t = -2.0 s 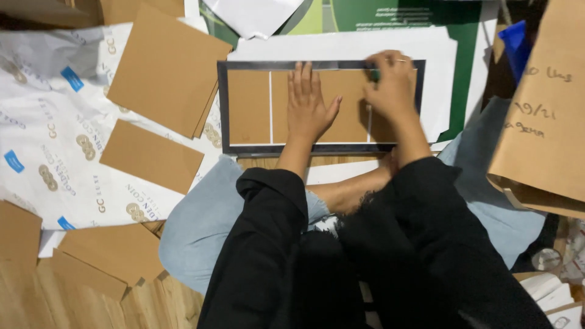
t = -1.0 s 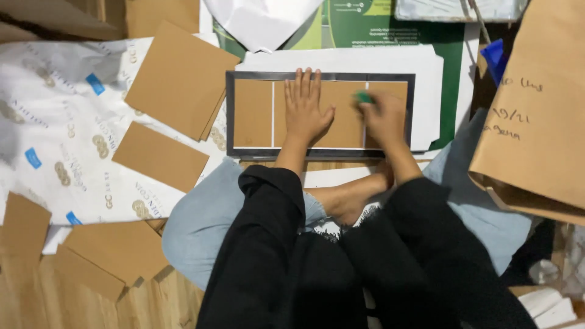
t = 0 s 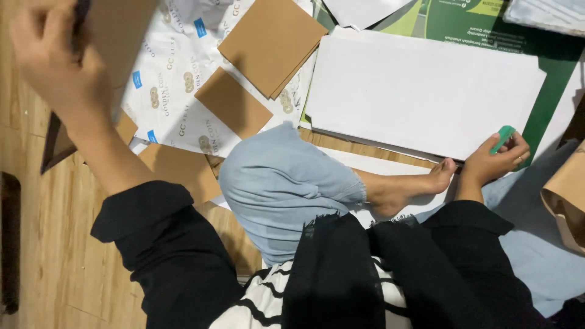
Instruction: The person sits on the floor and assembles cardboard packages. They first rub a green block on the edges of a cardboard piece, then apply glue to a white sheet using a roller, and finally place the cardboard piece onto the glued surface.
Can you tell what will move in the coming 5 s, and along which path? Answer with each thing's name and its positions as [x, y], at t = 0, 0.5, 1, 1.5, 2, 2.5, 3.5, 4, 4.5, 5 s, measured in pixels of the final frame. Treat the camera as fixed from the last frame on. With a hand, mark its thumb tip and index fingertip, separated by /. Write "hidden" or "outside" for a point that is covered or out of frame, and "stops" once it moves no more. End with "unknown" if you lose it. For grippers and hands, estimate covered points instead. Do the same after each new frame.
black-covered cardboard panel: [102, 59] [168, 80] stops
small green block: [502, 139] [501, 136] [532, 116] [556, 88] hidden hidden [556, 102] stops
glue roller with blue handle: outside outside outside outside outside outside outside [573, 126] [554, 118] [429, 53]
left hand: [75, 33]/[76, 10] [275, 57]/[270, 33] [378, 85]/[365, 59] [340, 73]/[325, 58] [341, 71]/[324, 55] [352, 72]/[332, 48] [348, 82]/[333, 47] [346, 50]/[351, 43] [373, 35]/[364, 30] [300, 35]/[304, 31]
right hand: [500, 139]/[512, 135] [496, 137]/[509, 132] [522, 122]/[545, 117] outside/[580, 93] outside outside outside outside outside [491, 5]/[499, 19]

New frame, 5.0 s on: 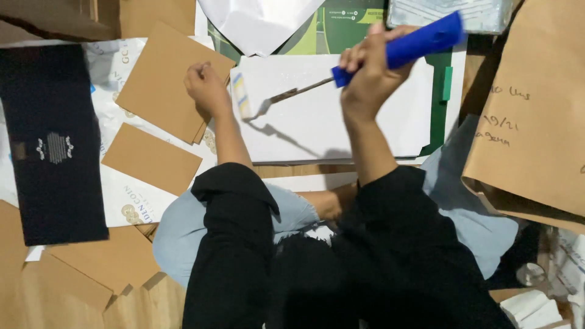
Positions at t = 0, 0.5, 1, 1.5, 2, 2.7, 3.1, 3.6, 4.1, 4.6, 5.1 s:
glue roller with blue handle: [334, 79] [335, 52] [506, 47] [545, 94] [516, 145] [475, 153] [492, 157] [476, 167] [475, 215] [491, 189] [530, 223]
left hand: [204, 71]/[208, 65] [229, 119]/[228, 116] [229, 118]/[229, 113] [228, 107]/[231, 107] [224, 107]/[230, 109] [230, 109]/[232, 107] [230, 110]/[232, 107] [228, 113]/[230, 110] [229, 114]/[224, 104] [225, 113]/[219, 90] [368, 172]/[357, 173]
right hand: [373, 29]/[384, 40] [378, 0]/[392, 3] [573, 13]/[565, 24] outside outside [457, 187]/[456, 186] [493, 187]/[491, 189] [489, 203]/[491, 204] [514, 249]/[515, 260] [515, 211]/[523, 216] [543, 212]/[541, 213]

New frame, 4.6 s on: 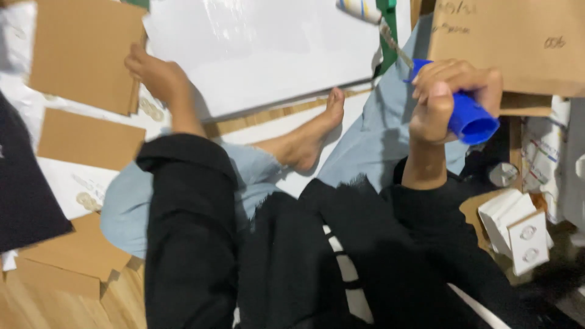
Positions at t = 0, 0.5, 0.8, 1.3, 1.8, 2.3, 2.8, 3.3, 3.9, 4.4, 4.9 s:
glue roller with blue handle: [410, 65] [447, 86] [456, 104] [427, 6] [384, 56] [286, 85] [233, 90] [205, 103] [168, 130] [182, 88] [201, 54]
left hand: [154, 70]/[137, 45] [315, 100]/[310, 106] [341, 123]/[325, 122] [187, 22]/[200, 35] [125, 51]/[148, 70] [117, 42]/[147, 61] [73, 26]/[116, 35] [27, 35]/[69, 37] [51, 35]/[92, 40] [118, 37]/[152, 52] [125, 39]/[144, 52]
right hand: [439, 84]/[449, 88] [459, 69]/[462, 75] [503, 72]/[538, 73] outside [493, 38]/[476, 5] [325, 53]/[327, 74] [264, 51]/[278, 56] [244, 130]/[257, 120] [169, 170]/[189, 172] [191, 113]/[207, 120] [239, 75]/[236, 66]

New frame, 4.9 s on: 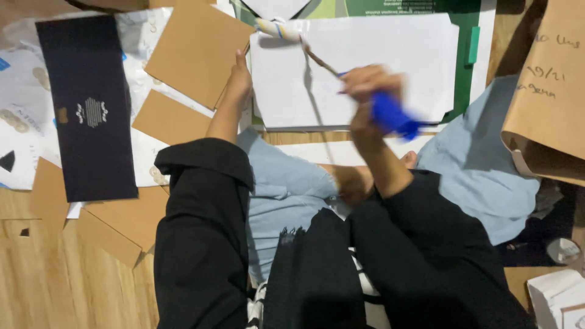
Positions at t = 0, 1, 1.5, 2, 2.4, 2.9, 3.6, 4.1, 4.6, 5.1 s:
glue roller with blue handle: [340, 76] [477, 115] [511, 136] [527, 141] [563, 141] [498, 145] [495, 176] [499, 144] [512, 103] [457, 72]
left hand: [238, 51]/[242, 63] [239, 52]/[245, 55] [243, 49]/[246, 57] [241, 53]/[247, 66] [242, 54]/[247, 67] [246, 56]/[253, 69] [241, 59]/[241, 72] [244, 59]/[242, 73] [248, 57]/[242, 70] [249, 56]/[243, 70]
right hand: [369, 98]/[364, 91] [539, 91]/[561, 94] outside outside outside [518, 170]/[523, 176] [520, 208]/[511, 221] [524, 167]/[509, 183] [535, 113]/[532, 128] [451, 95]/[455, 98]

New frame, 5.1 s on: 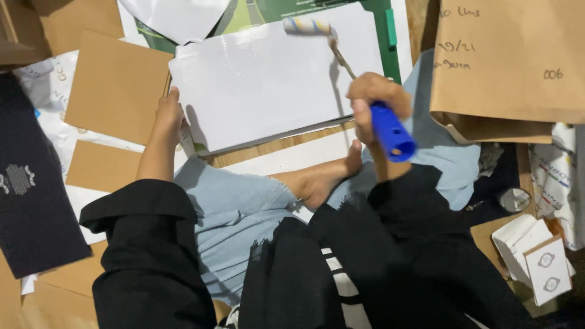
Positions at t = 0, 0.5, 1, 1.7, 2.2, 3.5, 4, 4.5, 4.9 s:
glue roller with blue handle: [355, 79] [369, 64] [428, 43] [419, 63] [436, 125] [418, 132] [353, 141] stops
left hand: [174, 86]/[174, 100] [173, 86]/[174, 99] [178, 92]/[181, 106] [178, 95]/[174, 105] [173, 88]/[169, 101] [183, 90]/[173, 98] [194, 93]/[177, 96] [186, 92]/[180, 82] [190, 92]/[183, 82]
right hand: [354, 102]/[361, 102] [366, 74]/[368, 79] [461, 33]/[478, 35] [431, 65]/[436, 69] [468, 125]/[487, 134] [445, 138]/[450, 152] [351, 167]/[363, 173] [358, 166]/[368, 170] [358, 167]/[368, 172]

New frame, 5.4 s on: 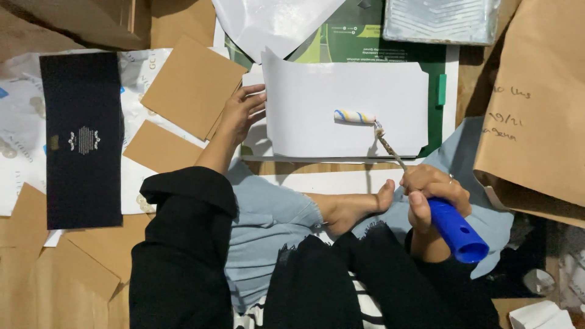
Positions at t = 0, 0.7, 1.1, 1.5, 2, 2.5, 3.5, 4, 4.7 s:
glue roller with blue handle: [406, 169] [402, 163] [400, 128] [402, 136] [401, 131] [407, 132] [411, 133] [424, 126] [418, 131]
left hand: [267, 94]/[262, 85] [258, 104]/[248, 92] [257, 112]/[240, 99] [247, 112]/[240, 110] [247, 103]/[249, 94] [258, 148]/[249, 91] [258, 149]/[251, 95] [246, 125]/[234, 109] [258, 152]/[282, 116]
right hand: [415, 190]/[421, 198] [404, 187]/[416, 194] [404, 147]/[413, 152] [405, 158]/[412, 162] [410, 149]/[416, 153] [418, 150]/[426, 150] [422, 152]/[427, 158] [445, 138]/[454, 141] [435, 144]/[446, 146]

